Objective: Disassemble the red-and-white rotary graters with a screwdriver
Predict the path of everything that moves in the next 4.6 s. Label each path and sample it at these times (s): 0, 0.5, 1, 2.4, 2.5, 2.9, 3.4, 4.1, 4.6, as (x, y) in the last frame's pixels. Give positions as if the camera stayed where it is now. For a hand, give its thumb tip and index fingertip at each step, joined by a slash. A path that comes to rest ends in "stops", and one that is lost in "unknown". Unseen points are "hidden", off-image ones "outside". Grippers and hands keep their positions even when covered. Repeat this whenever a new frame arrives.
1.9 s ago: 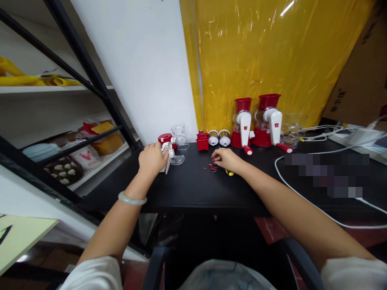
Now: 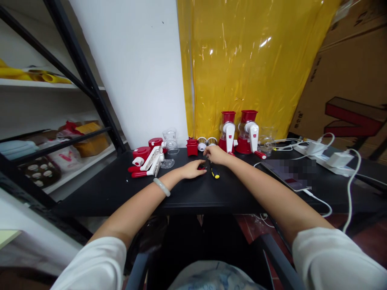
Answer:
black and yellow screwdriver: (213, 172) (213, 172) (213, 172) (213, 172) (213, 172) (213, 172) (210, 165) (227, 127) (232, 133)
clear plastic grater housing: (267, 139) (267, 139) (267, 139) (279, 132) (270, 131) (208, 128) (178, 134) (174, 134) (182, 142)
left hand: (206, 171)/(207, 162) (205, 172)/(209, 171) unknown
right hand: (210, 156)/(204, 156) (234, 135)/(230, 134) (232, 132)/(228, 130) (269, 133)/(283, 126) unknown

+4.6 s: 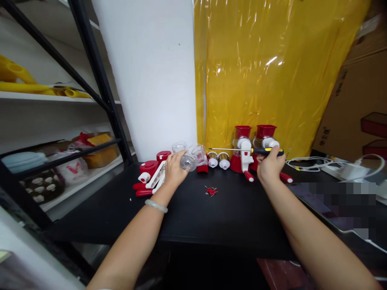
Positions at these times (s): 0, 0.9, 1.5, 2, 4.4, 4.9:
black and yellow screwdriver: (252, 151) (242, 154) (241, 153) (242, 157) stops
right hand: (278, 144)/(273, 150) (264, 148)/(265, 149) (259, 144)/(261, 147) (261, 149)/(258, 151) (260, 153)/(261, 154) (258, 152)/(259, 155)

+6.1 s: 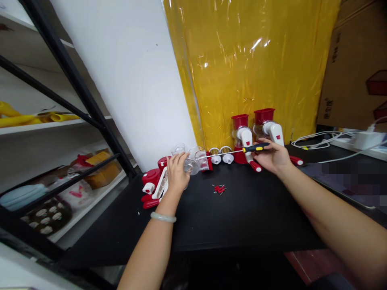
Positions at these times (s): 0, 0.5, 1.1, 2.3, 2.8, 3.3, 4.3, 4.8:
black and yellow screwdriver: (243, 150) (244, 149) (243, 151) (244, 150) (248, 150) (250, 159) (253, 154) (261, 155)
left hand: (187, 168)/(189, 154) (188, 168)/(189, 154) (186, 168)/(188, 154) (187, 167)/(189, 154) (185, 167)/(188, 153) (189, 167)/(202, 158) (196, 168)/(190, 154) (201, 167)/(185, 157)
right hand: (261, 141)/(262, 141) (264, 137)/(262, 142) (259, 137)/(261, 145) (261, 143)/(263, 143) (266, 141)/(270, 144) (265, 145)/(266, 146) (274, 140)/(273, 143) (275, 141)/(278, 142)

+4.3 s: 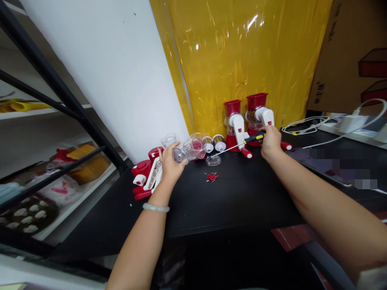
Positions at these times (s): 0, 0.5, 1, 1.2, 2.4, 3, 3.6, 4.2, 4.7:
black and yellow screwdriver: (244, 142) (252, 142) (226, 163) (229, 164) (233, 171) stops
clear plastic grater housing: (189, 149) (186, 145) (160, 139) (163, 142) (175, 127) (177, 135) (178, 143) stops
left hand: (187, 158)/(180, 144) (192, 157)/(175, 147) (173, 148)/(152, 146) (173, 150)/(153, 149) (162, 143)/(156, 129) (173, 148)/(173, 137) (169, 149)/(168, 137) (168, 150)/(169, 137) (171, 143)/(169, 130)
right hand: (264, 127)/(264, 130) (266, 127)/(269, 128) (222, 164)/(225, 164) (227, 176)/(223, 171) (168, 122)/(177, 113) (168, 131)/(177, 121) (171, 142)/(178, 133) (171, 145)/(180, 136) (187, 133)/(192, 132)

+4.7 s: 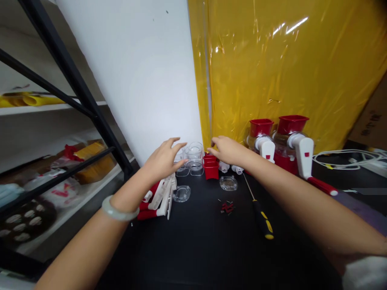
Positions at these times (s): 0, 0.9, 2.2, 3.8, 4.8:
small clear plastic plate: (228, 184) (208, 177) (184, 186) (184, 190) (184, 190)
red food pusher: (261, 127) (261, 127) (261, 127) (261, 127) (273, 129)
red-and-white rotary grater: (261, 150) (261, 150) (261, 150) (261, 150) (279, 167)
left hand: (187, 160)/(187, 143) (182, 179)/(185, 171) (165, 175)/(164, 176) (180, 174)/(177, 171) (189, 177)/(185, 176)
right hand: (206, 150)/(210, 147) (214, 180)/(214, 181) (182, 196)/(182, 178) (254, 122)/(262, 108) (259, 136)/(270, 126)

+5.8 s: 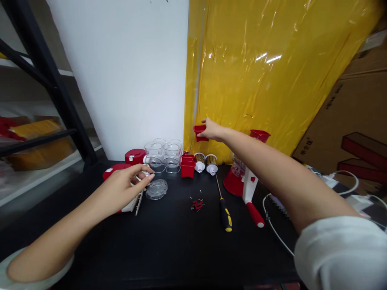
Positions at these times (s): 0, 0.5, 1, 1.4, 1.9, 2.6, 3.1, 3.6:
red food pusher: (201, 133) (188, 150) stops
red-and-white rotary grater: (242, 176) (242, 176) (242, 176) (242, 176) (252, 172) (262, 175) (257, 174) (253, 177)
left hand: (155, 177)/(153, 175) (138, 184)/(137, 183) (138, 185)/(138, 183) (144, 183)/(144, 180) (198, 186)/(195, 185) (238, 176)/(231, 157) (237, 165)/(229, 163) (236, 165)/(232, 163)
right hand: (196, 137)/(201, 124) (185, 152)/(192, 144) (184, 152)/(193, 143) (222, 140)/(219, 129) (244, 147)/(237, 139) (241, 143)/(247, 144) (272, 155)/(274, 151) (253, 181)/(249, 174)

